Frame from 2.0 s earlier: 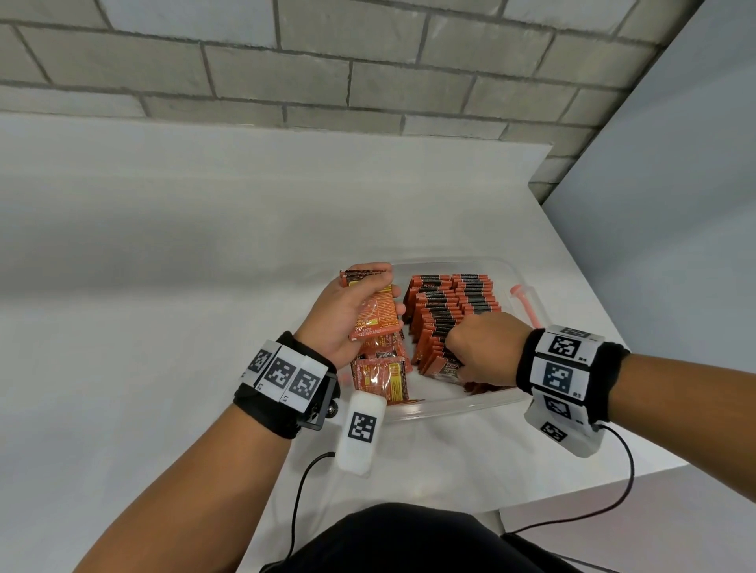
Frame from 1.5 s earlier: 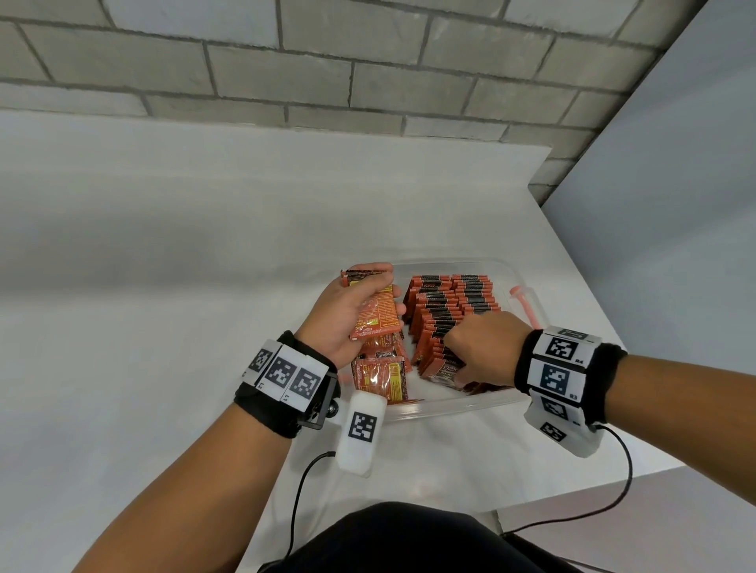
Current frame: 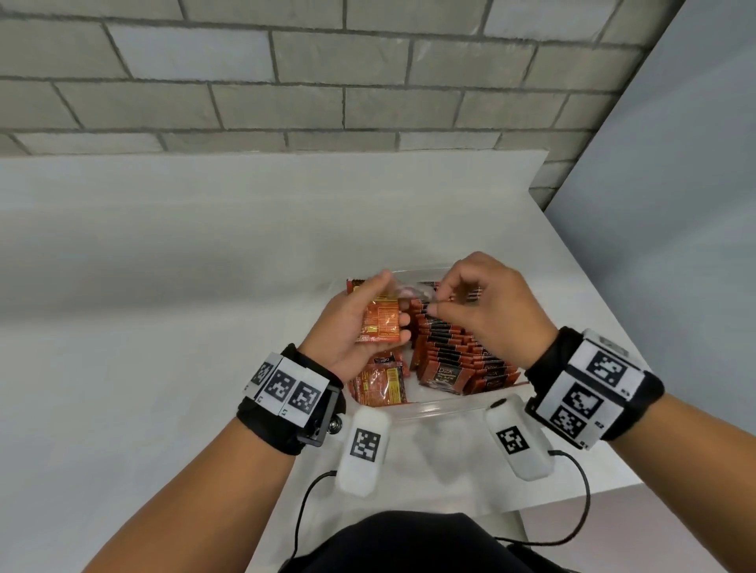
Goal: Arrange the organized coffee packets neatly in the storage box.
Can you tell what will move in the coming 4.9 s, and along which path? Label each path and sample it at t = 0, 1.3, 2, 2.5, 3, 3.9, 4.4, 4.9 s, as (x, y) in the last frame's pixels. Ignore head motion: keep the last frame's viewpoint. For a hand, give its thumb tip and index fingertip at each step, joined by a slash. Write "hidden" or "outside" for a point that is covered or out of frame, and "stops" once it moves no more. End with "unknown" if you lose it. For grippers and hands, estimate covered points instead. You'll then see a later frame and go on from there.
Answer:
small stack of orange coffee packets: (379, 318) (363, 315) (367, 318) (418, 311) (423, 297) (446, 380) (444, 382) hidden
orange and black coffee packet: (419, 293) (444, 381) (445, 381) (445, 381) (445, 381) hidden hidden hidden
left hand: (395, 275)/(406, 287) (378, 284)/(382, 282) (370, 299)/(383, 296) (422, 283)/(424, 290) (410, 284)/(419, 278) (436, 302)/(450, 313) (434, 306)/(450, 319) (434, 305)/(449, 323)
right hand: (428, 308)/(442, 300) (460, 372)/(465, 372) (449, 360)/(464, 353) (438, 297)/(441, 294) (449, 318)/(446, 307) (462, 371)/(460, 371) (457, 383)/(461, 367) (446, 373)/(444, 345)

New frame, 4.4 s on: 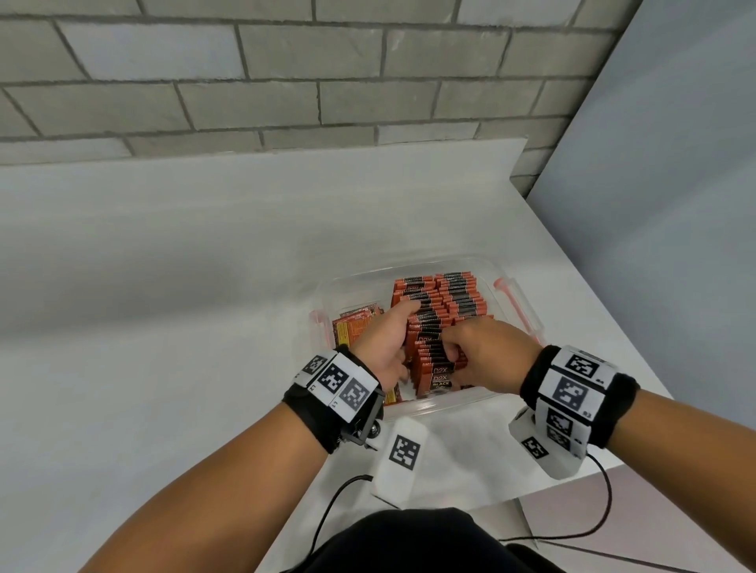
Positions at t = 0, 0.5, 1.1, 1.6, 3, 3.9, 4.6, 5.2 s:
bunch of orange coffee packets: (352, 326) (352, 326) (352, 326) (352, 326) (352, 326) (352, 326) (318, 330) (314, 311)
orange coffee packet with yellow label: (372, 383) (372, 383) (372, 383) (372, 383) (372, 383) (383, 353) (359, 367) (359, 367)
left hand: (424, 303)/(440, 314) (423, 302)/(439, 318) (424, 306)/(438, 324) (421, 302)/(437, 320) (283, 271)/(298, 272) (327, 306)/(323, 303) stops
right hand: (451, 378)/(454, 361) (439, 368)/(435, 340) (429, 365)/(431, 340) (424, 353)/(425, 320) (422, 374)/(410, 372) (375, 335)/(364, 335) (360, 349)/(349, 327) (355, 334)/(360, 323)

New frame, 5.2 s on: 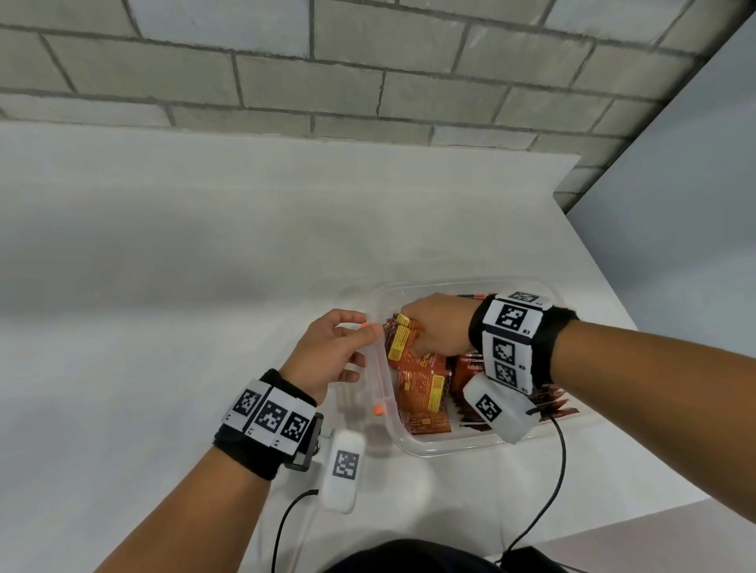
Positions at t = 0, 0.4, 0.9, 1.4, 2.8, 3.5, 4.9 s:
bunch of orange coffee packets: (406, 343) (438, 311) (477, 297) (513, 316) (505, 325) (496, 313) (535, 315)
left hand: (380, 321)/(369, 316) (371, 306)/(360, 300) (436, 332)/(428, 329) (479, 300)/(508, 306) (503, 324)/(506, 313) (469, 306)/(474, 299) (533, 287)/(533, 289)
right hand: (407, 352)/(410, 339) (435, 308)/(435, 298) (487, 280)/(481, 274) (514, 315)/(508, 297) (529, 320)/(522, 309) (523, 310)/(509, 297) (538, 300)/(506, 278)

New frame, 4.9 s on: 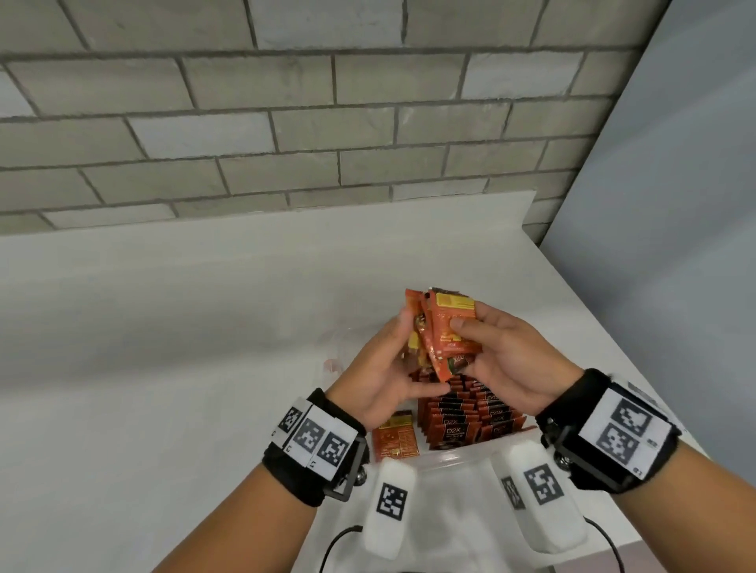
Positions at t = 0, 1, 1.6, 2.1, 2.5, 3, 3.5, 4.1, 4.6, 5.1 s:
bunch of orange coffee packets: (442, 332) (429, 351) (423, 356) (422, 360) (399, 350) (381, 331) (373, 336) (360, 333) (363, 337) (364, 337)
orange and black coffee packet: hidden hidden hidden (436, 367) (440, 343) (414, 331) (453, 384) (452, 423) (453, 438) (454, 439)
left hand: (422, 307)/(448, 311) (454, 339)/(464, 331) (434, 330)/(446, 317) (438, 359)/(446, 318) (418, 323)/(435, 321) (414, 331)/(414, 295) (390, 323)/(390, 300) (372, 317)/(377, 299) (376, 322)/(381, 303) (374, 316)/(382, 305)
right hand: (449, 320)/(428, 304) (408, 399)/(401, 296) (433, 335)/(422, 302) (443, 339)/(439, 326) (455, 320)/(459, 315) (427, 363)/(421, 344) (465, 373)/(457, 373) (459, 405)/(453, 408) (466, 425)/(467, 428) (468, 437)/(467, 431)

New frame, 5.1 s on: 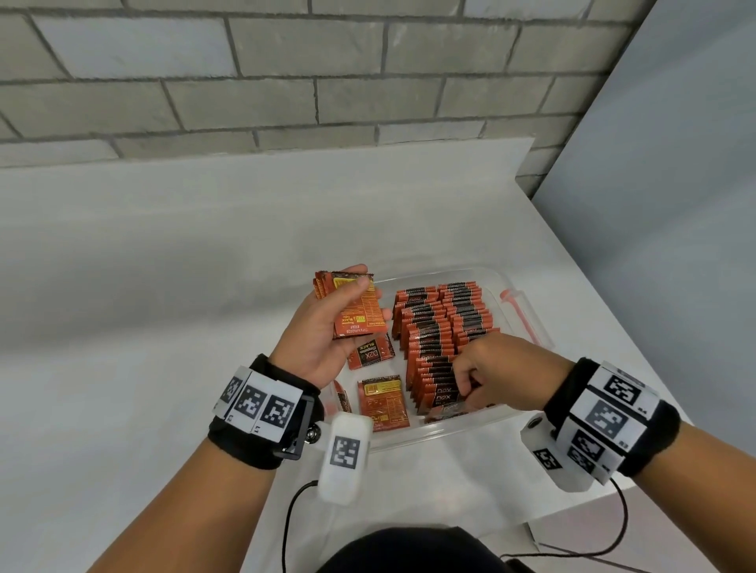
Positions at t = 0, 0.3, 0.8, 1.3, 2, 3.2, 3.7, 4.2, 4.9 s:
bunch of orange coffee packets: (352, 304) (356, 310) (383, 324) (366, 309) (380, 309) (360, 323) (364, 323) (371, 327) (382, 329)
orange and black coffee packet: hidden hidden (401, 329) (414, 317) (426, 348) (444, 404) (443, 406) (448, 405) hidden
left hand: (364, 280)/(371, 266) (364, 284)/(376, 276) (410, 317)/(411, 283) (394, 294)/(399, 271) (422, 320)/(409, 271) (379, 309)/(378, 280) (384, 310)/(385, 284) (375, 298)/(389, 290) (413, 322)/(419, 299)
right hand: (461, 404)/(460, 398) (456, 406)/(463, 402) (429, 324)/(426, 299) (426, 339)/(435, 330) (431, 318)/(417, 278) (452, 399)/(455, 402) (451, 405)/(466, 401) (454, 393)/(465, 394) (419, 329)/(422, 292)

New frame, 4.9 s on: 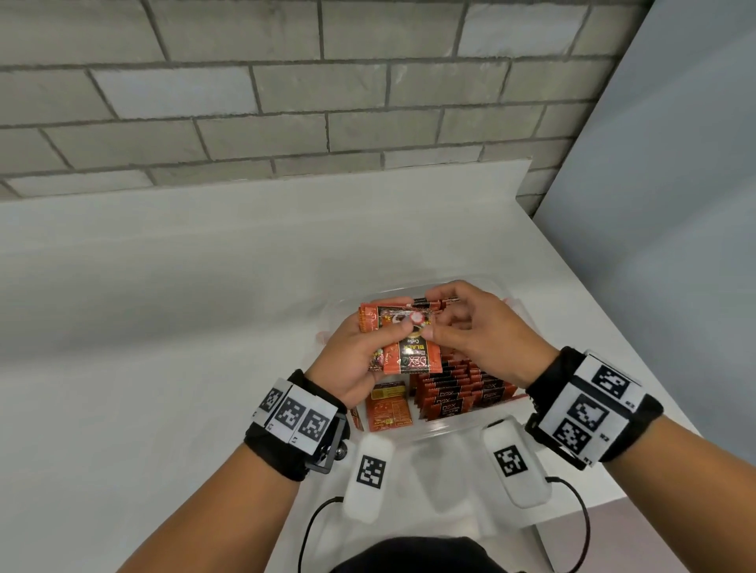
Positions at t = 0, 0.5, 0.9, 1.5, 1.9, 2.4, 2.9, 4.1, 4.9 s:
bunch of orange coffee packets: (384, 331) (392, 330) (368, 332) (370, 333) (371, 333) (376, 338) (376, 338) (397, 362) (406, 378)
orange and black coffee packet: (410, 343) (436, 330) (456, 360) (449, 395) (445, 392) (443, 405) (437, 406) hidden hidden
left hand: (412, 323)/(418, 303) (421, 340)/(424, 313) (384, 310)/(393, 301) (387, 312)/(394, 302) (388, 313)/(397, 304) (394, 317)/(403, 308) (395, 316)/(404, 308) (404, 363)/(415, 349) (409, 367)/(427, 351)
right hand: (418, 330)/(421, 297) (443, 321)/(439, 294) (462, 343)/(436, 335) (444, 372)/(411, 370) (446, 371)/(420, 372) (457, 385)/(448, 401) (456, 384)/(456, 397) (459, 373)/(456, 376) (443, 366)/(446, 351)

